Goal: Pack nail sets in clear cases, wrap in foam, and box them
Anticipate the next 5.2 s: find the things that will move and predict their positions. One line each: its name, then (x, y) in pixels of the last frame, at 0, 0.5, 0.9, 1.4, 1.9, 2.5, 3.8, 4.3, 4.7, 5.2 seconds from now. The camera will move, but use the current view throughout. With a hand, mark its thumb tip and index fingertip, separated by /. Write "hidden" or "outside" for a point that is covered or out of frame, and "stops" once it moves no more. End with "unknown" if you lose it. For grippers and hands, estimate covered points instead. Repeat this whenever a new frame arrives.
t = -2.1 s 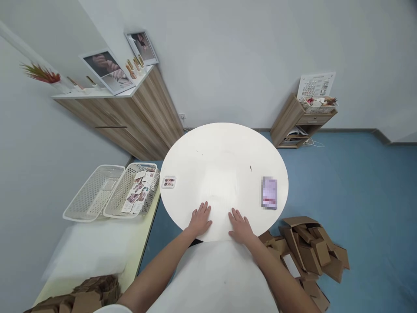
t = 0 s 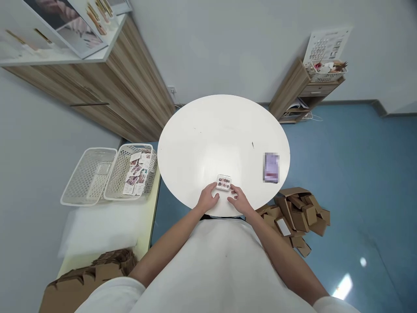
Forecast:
clear case of press-on nails: (223, 183) (223, 190) (223, 190) (224, 190) (224, 189) (222, 201) hidden hidden hidden (222, 186)
left hand: (216, 194)/(217, 183) (216, 204)/(218, 193) (216, 206)/(222, 191) (216, 203)/(222, 193) (219, 199)/(222, 189) (215, 207)/(218, 202) (216, 199)/(222, 184) (220, 207)/(220, 196) (213, 196)/(214, 192) (204, 184)/(204, 186)
right hand: (229, 198)/(230, 184) (229, 208)/(229, 193) (226, 209)/(226, 202) (224, 204)/(227, 198) (225, 205)/(229, 201) (229, 208)/(224, 200) (233, 187)/(229, 185) (224, 208)/(220, 195) (224, 196)/(223, 192) (230, 184)/(228, 182)

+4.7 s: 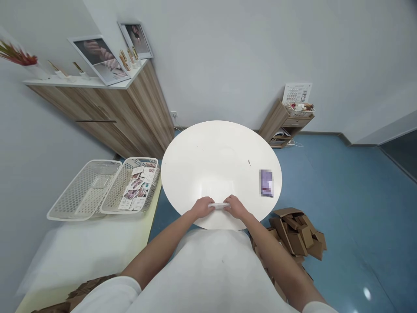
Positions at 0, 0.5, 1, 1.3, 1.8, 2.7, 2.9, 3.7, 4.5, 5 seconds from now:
clear case of press-on nails: hidden (223, 200) (226, 198) (223, 202) (219, 202) (212, 202) (211, 203) hidden hidden hidden
white foam wrapping sheet: (218, 200) (218, 197) (219, 196) (217, 198) (213, 201) (209, 201) (207, 202) (214, 196) stops
left hand: (215, 209)/(215, 205) (205, 197)/(205, 200) (218, 210)/(221, 198) (217, 216)/(222, 203) (215, 219)/(222, 205) (201, 207)/(191, 202) (198, 204)/(191, 202) (212, 209)/(211, 211) (209, 210)/(213, 202) (212, 209)/(218, 201)
right hand: (225, 209)/(224, 206) (231, 198)/(228, 196) (230, 202)/(236, 193) (228, 200)/(229, 199) (227, 203)/(225, 197) (219, 208)/(217, 198) (216, 210)/(214, 199) (216, 210)/(214, 202) (217, 206)/(216, 200) (220, 210)/(219, 198)

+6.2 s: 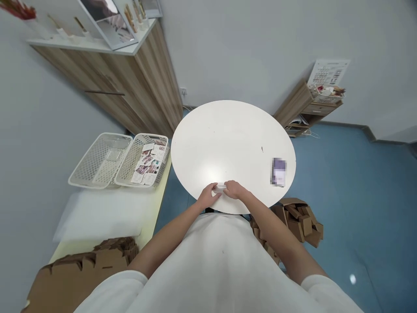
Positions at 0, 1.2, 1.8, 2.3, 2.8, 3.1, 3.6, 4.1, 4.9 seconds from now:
white foam wrapping sheet: (220, 187) (219, 182) (201, 173) (185, 158) stops
brown cardboard folding box: (72, 279) (72, 279) (72, 279) (72, 279) (72, 279) (72, 279) (72, 279) (72, 279) outside
left hand: (219, 193)/(219, 186) (215, 188)/(210, 183) (197, 179)/(192, 173) (180, 166)/(176, 159) (178, 173)/(167, 163) (175, 183)/(167, 176) (175, 213)/(169, 206) (128, 276)/(122, 266) outside
right hand: (225, 189)/(225, 190) (226, 195)/(226, 184) (204, 185)/(206, 173) (183, 170)/(189, 159) (180, 175)/(190, 161) (186, 187)/(192, 170) (185, 206)/(184, 191) (150, 251)/(142, 243) (116, 279)/(103, 274)

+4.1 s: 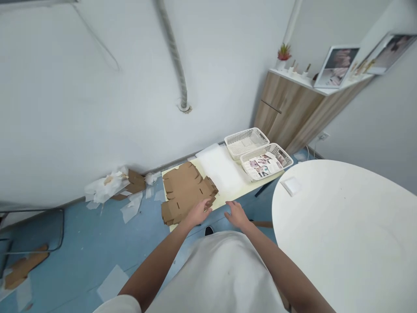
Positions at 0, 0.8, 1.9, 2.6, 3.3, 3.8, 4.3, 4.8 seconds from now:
brown cardboard folding box: (184, 190) (186, 190) (187, 187) (231, 183) (320, 240) (320, 247) (308, 230) (300, 224)
left hand: (211, 209)/(211, 200) (187, 218)/(185, 208) (184, 211)/(190, 209) (199, 198)/(200, 192) (284, 221)/(285, 216) (296, 221)/(297, 216) (311, 250)/(315, 236) (322, 263)/(321, 246)
right hand: (226, 213)/(225, 203) (202, 201)/(200, 192) (192, 188)/(195, 183) (247, 207)/(251, 199) (375, 308)/(367, 297) (350, 303)/(344, 292) outside outside

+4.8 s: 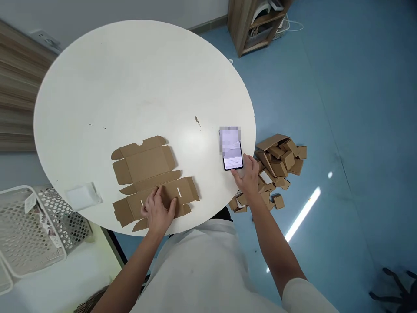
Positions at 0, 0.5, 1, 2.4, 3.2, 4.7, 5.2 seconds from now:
brown cardboard folding box: (150, 183) (150, 183) (150, 183) (152, 186) (159, 198) (160, 185) (163, 189)
left hand: (174, 199)/(162, 188) (174, 199)/(161, 187) (174, 198)/(161, 188) (172, 221)/(162, 201) (160, 230)/(166, 220) (148, 212)/(117, 199) (138, 210)/(134, 202)
right hand: (233, 170)/(243, 155) (228, 154)/(235, 140) (226, 147)/(234, 133) (191, 193)/(190, 179) (180, 183)/(181, 174) (182, 204)/(165, 179) (181, 212)/(167, 186)

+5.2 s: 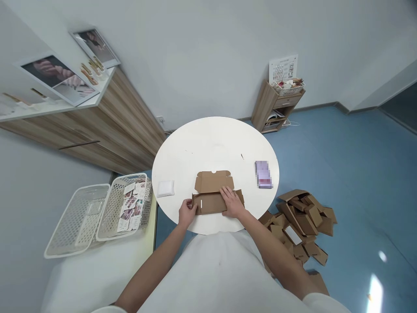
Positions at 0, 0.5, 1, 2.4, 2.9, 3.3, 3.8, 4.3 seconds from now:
brown cardboard folding box: (215, 193) (213, 197) (210, 199) (202, 204) stops
left hand: (196, 205)/(192, 201) (195, 211)/(196, 204) (199, 212)/(193, 205) (200, 233)/(193, 202) (201, 231)/(192, 202) (201, 231)/(192, 202) (201, 230)/(193, 202) (198, 228)/(182, 207)
right hand: (223, 216)/(219, 190) (222, 217)/(217, 193) (219, 224)/(215, 197) (215, 229)/(211, 201) (222, 210)/(226, 202) (216, 211)/(221, 200) (221, 211)/(222, 209) (220, 215)/(227, 206)

